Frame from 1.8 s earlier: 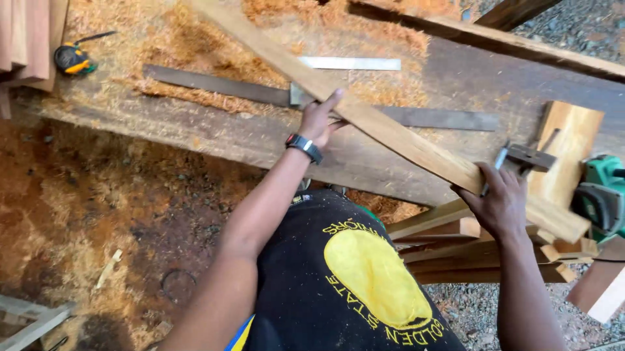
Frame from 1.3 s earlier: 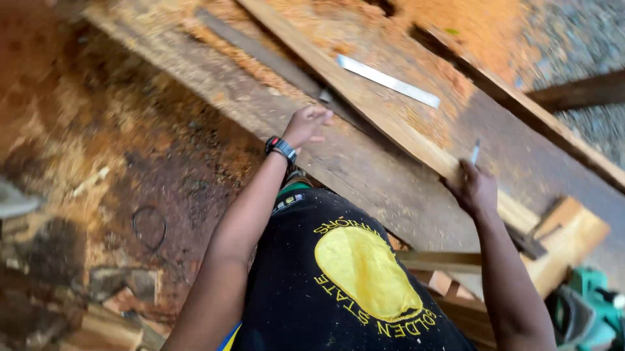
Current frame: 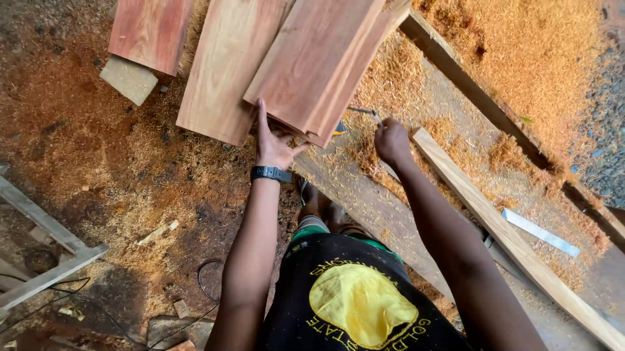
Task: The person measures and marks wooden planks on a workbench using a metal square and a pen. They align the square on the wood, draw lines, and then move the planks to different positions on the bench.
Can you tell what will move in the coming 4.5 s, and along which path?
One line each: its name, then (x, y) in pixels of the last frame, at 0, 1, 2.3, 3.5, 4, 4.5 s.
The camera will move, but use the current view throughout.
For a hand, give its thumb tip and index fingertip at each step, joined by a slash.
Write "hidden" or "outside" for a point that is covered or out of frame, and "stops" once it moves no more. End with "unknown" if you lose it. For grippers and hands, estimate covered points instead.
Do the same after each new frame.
stack of reddish-brown boards: (322, 63) outside outside outside outside outside
left hand: (258, 103)/(262, 103) (262, 113)/(261, 118) (452, 206)/(443, 208) outside/(609, 238) outside/(593, 240) (436, 214)/(412, 206)
right hand: (382, 126)/(379, 131) outside/(334, 0) (464, 336)/(463, 321) outside outside outside

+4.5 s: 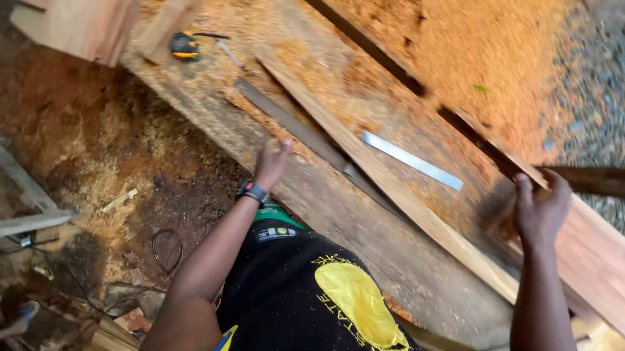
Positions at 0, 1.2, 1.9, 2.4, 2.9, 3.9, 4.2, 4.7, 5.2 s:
stack of reddish-brown boards: (581, 258) hidden hidden hidden (531, 228) (531, 228) (531, 228) (531, 228) hidden
stack of light tan boards: (78, 24) outside outside outside (210, 86) outside outside (595, 211) hidden
left hand: (290, 140)/(282, 141) (80, 51)/(103, 60) (95, 68)/(112, 74) (62, 63)/(87, 67) (173, 102)/(180, 97) (555, 167)/(538, 162) (586, 177)/(554, 161) (283, 97)/(275, 97) (37, 8)/(71, 30)
right hand: (522, 174)/(544, 170) outside outside outside (269, 83)/(292, 75) outside outside (578, 226)/outside (355, 150)/(370, 156)

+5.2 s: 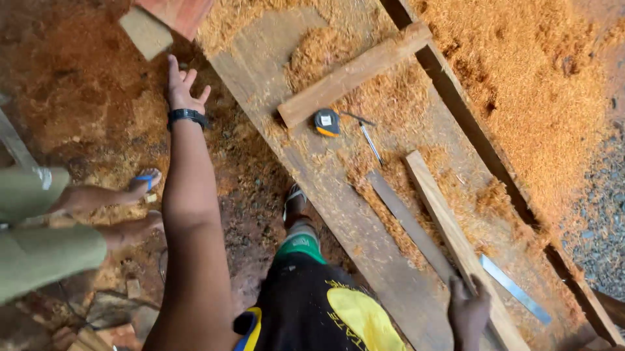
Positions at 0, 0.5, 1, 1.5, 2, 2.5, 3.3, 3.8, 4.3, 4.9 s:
red-streaked wooden board: (181, 14) outside outside (276, 43) (445, 245) outside outside stops
short wooden batten: (354, 75) (354, 75) (354, 75) (354, 75) (361, 79) (433, 102) (509, 252) (514, 261) stops
left hand: (170, 60)/(181, 72) (175, 16)/(176, 36) (166, 0)/(171, 15) (231, 93)/(231, 89) (348, 95)/(339, 64) (387, 118)/(392, 89) (487, 243)/(521, 232) (416, 292)/(430, 280) outside outside
right hand: (457, 280)/(469, 289) (397, 280)/(409, 282) (391, 272)/(404, 277) (334, 163)/(343, 158) (427, 254)/(427, 251) outside outside outside outside outside

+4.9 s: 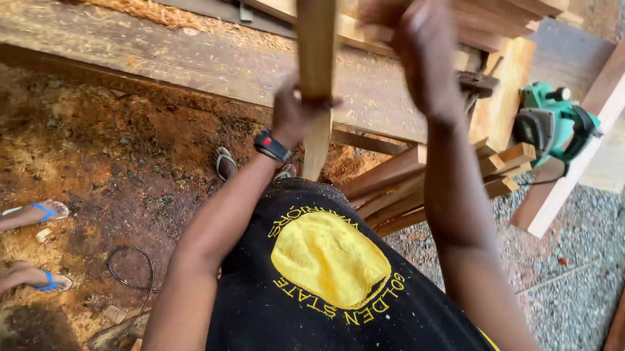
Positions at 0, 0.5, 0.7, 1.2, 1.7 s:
long curved wooden plank: (316, 78) (223, 73) (199, 74) (140, 58) (83, 34)
left hand: (337, 100)/(320, 82) outside/(104, 8) outside/(81, 15) (9, 20)/(54, 37) (126, 35)/(126, 61)
right hand: (402, 42)/(375, 21) (383, 130)/(383, 150) (369, 158)/(371, 156) (325, 129)/(321, 103) (249, 100)/(247, 76)

